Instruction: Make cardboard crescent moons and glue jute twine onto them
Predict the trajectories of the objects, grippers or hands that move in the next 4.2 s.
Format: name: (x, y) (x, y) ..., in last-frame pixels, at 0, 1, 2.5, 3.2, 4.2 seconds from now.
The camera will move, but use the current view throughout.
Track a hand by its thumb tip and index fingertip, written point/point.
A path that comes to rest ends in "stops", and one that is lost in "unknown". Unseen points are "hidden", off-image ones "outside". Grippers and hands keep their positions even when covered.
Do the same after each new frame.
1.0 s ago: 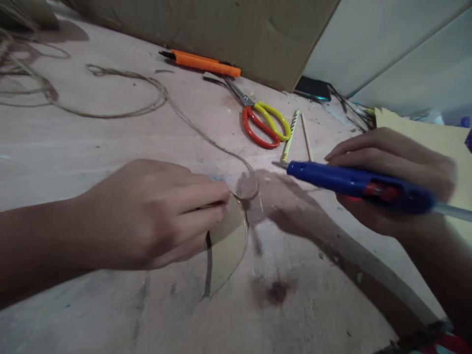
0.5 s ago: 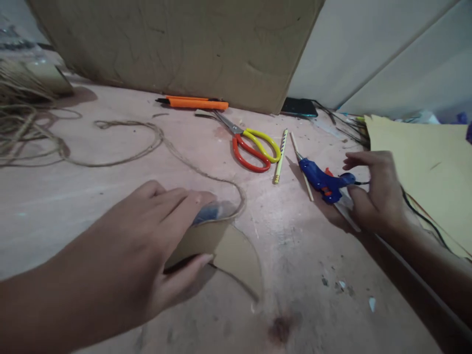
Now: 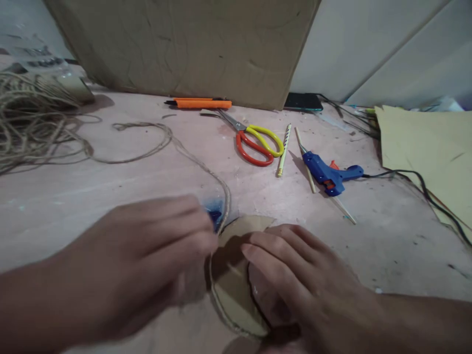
cardboard crescent moon: (232, 275) (245, 226) (242, 220) stops
jute twine strand: (180, 154) (173, 161) (179, 155) (177, 156) (173, 158)
right hand: outside/(242, 258) (283, 255)/(254, 229) (272, 253)/(254, 245) (269, 257)/(251, 249) (269, 255)/(246, 246)

